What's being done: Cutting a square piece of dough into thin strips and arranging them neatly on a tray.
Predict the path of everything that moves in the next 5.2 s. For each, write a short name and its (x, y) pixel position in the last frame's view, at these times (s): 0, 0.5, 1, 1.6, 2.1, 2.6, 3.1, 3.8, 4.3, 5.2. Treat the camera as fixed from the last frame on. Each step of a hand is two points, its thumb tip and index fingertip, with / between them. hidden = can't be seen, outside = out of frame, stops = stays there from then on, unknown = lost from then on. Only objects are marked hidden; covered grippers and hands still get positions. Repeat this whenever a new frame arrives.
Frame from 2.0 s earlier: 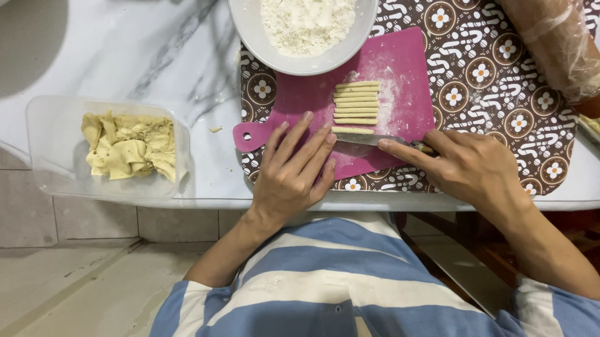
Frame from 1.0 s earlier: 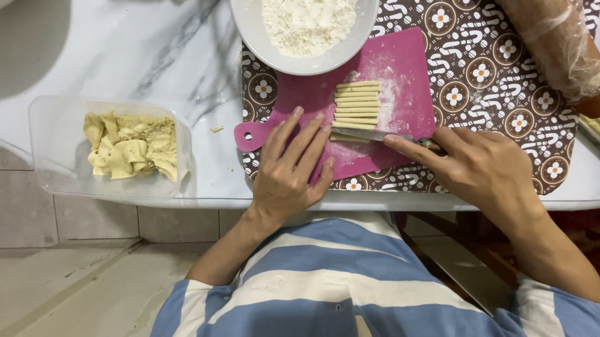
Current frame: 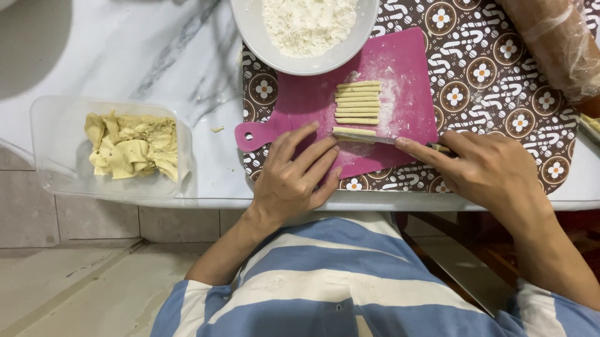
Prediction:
wooden-handled knife: (412, 143) (410, 146) (408, 149) (405, 148) (408, 147) (399, 149) (386, 147) (440, 113) hidden hidden
dough edge scrap: (352, 139) hidden hidden hidden hidden hidden hidden (358, 148) (274, 148) (128, 148)
left hand: (338, 167)/(336, 149) (324, 162)/(331, 143) (334, 162)/(339, 141) (335, 161)/(335, 138) (335, 158)/(335, 136) (324, 157)/(322, 135) (314, 155)/(304, 133) (348, 163)/(347, 149) (311, 163)/(323, 151) (135, 157)/(131, 143)
right hand: (449, 150)/(402, 141) (451, 147)/(403, 144) (444, 147)/(395, 146) (440, 150)/(393, 147) (451, 157)/(392, 143) (439, 155)/(383, 146) (435, 150)/(377, 145) (491, 122)/(445, 113) (455, 143)/(433, 117) (489, 114)/(462, 84)

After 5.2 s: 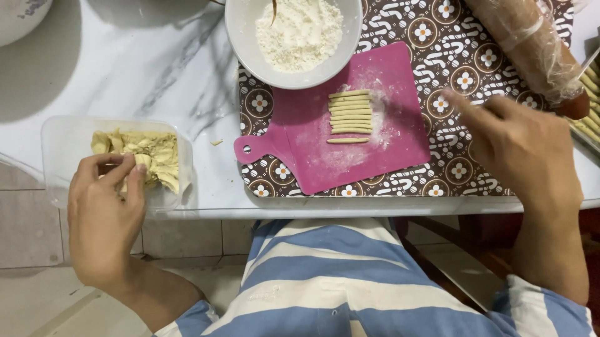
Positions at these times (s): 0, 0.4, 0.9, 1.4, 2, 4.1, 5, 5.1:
wooden-handled knife: hidden (414, 41) (409, 21) (406, 31) stops
pink cutting board: (349, 120) (349, 120) (349, 120) (349, 120) (349, 120) (343, 124) (338, 126) (334, 126)
plastic-wrapped rolling pin: (521, 41) (521, 41) (521, 41) (521, 41) (509, 4) (492, 20) stops
rectangular metal tray: hidden outside outside outside outside hidden hidden (504, 144)
left hand: (136, 169)/(132, 156) (154, 166)/(135, 158) (160, 165)/(127, 139) (159, 152)/(126, 137) (324, 186)/(316, 157) (314, 193)/(302, 126) (228, 136)/(229, 122) (223, 135)/(226, 122)
right hand: (473, 117)/(445, 90) (448, 85)/(413, 38) (427, 44)/(411, 4) outside (515, 57)/outside unknown

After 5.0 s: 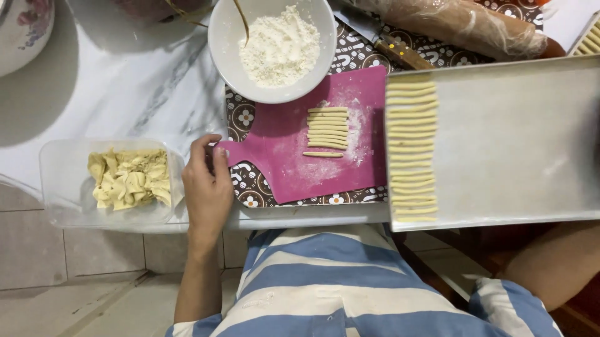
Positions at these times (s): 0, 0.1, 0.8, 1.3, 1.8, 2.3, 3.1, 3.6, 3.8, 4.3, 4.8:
pink cutting board: (325, 136) (322, 136) (309, 138) (308, 138) (301, 141) stops
rectangular metal tray: hidden (490, 146) (455, 149) (449, 149) (435, 158) (434, 158) stops
thin dough strip: (327, 110) (327, 110) (327, 110) (327, 110) (327, 110) (327, 110) (303, 123) (341, 116) (357, 113) (394, 107) (393, 95)
left hand: (218, 150)/(219, 136) (214, 149)/(216, 136) (205, 148)/(204, 128) (212, 153)/(223, 130) (195, 147)/(212, 126) (220, 146)/(223, 126) (284, 131)/(291, 128) (311, 128)/(319, 120) (355, 134)/(359, 129) (375, 103)/(375, 105) (376, 115)/(374, 105)

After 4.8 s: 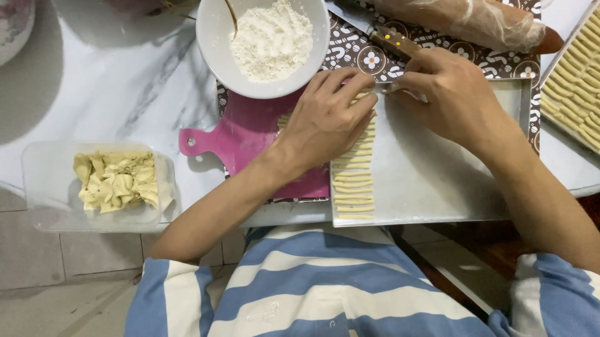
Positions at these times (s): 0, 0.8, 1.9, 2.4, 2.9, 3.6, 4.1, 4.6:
thin dough strip: (302, 117) (302, 117) (302, 117) (302, 117) (304, 120) (301, 122) (374, 116) (397, 103)
left hand: (372, 108)/(370, 98) (387, 124)/(381, 87) (300, 142)/(318, 132) (287, 130)/(284, 115) (287, 123)/(289, 122) (292, 124)/(298, 119) (353, 114)/(359, 115) (377, 120)/(376, 119)
right hand: (400, 90)/(401, 88) (420, 86)/(423, 73) (427, 89)/(439, 78) (396, 126)/(399, 111) (398, 122)/(401, 109) (324, 139)/(329, 109) (371, 117)/(379, 113) (419, 108)/(423, 100)

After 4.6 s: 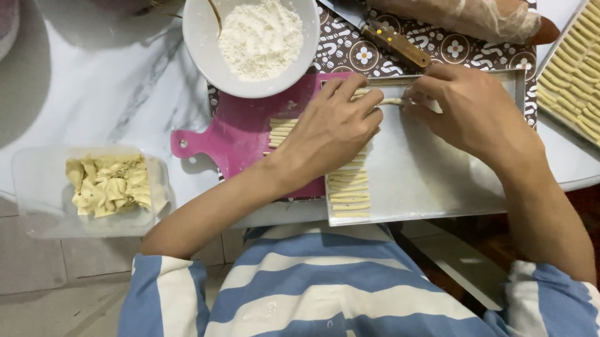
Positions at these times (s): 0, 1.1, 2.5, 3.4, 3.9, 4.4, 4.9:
thin dough strip: (285, 121) (285, 121) (285, 121) (285, 121) (286, 124) (291, 129) (393, 113)
left hand: (369, 119)/(368, 118) (379, 128)/(363, 106) (380, 129)/(363, 106) (278, 133)/(276, 120) (276, 129)/(274, 126) (296, 135)/(300, 128) (384, 110)/(393, 102)
right hand: (412, 106)/(416, 97) (414, 91)/(418, 88) (415, 90)/(414, 86) (439, 111)/(452, 100) (425, 115)/(440, 106) (378, 132)/(381, 116) (386, 125)/(389, 112)

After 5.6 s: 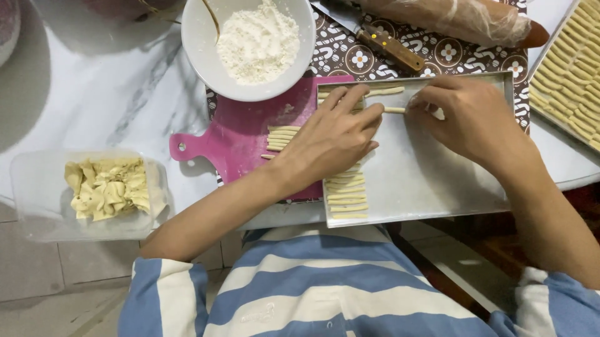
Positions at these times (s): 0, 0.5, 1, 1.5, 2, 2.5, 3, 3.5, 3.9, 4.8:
left hand: (376, 143)/(369, 123) (371, 133)/(370, 107) (372, 131)/(369, 103) (370, 131)/(367, 102) (372, 138)/(357, 118) (372, 134)/(360, 113) (351, 134)/(341, 112) (299, 144)/(291, 127) (361, 148)/(361, 114) (378, 146)/(363, 114)
right hand: (412, 110)/(417, 106) (407, 94)/(409, 90) (410, 92)/(409, 88) (409, 97)/(409, 90) (405, 102)/(412, 100) (404, 101)/(416, 100) (419, 98)/(436, 98) (411, 98)/(422, 96) (414, 95)/(423, 93) (407, 99)/(410, 96)

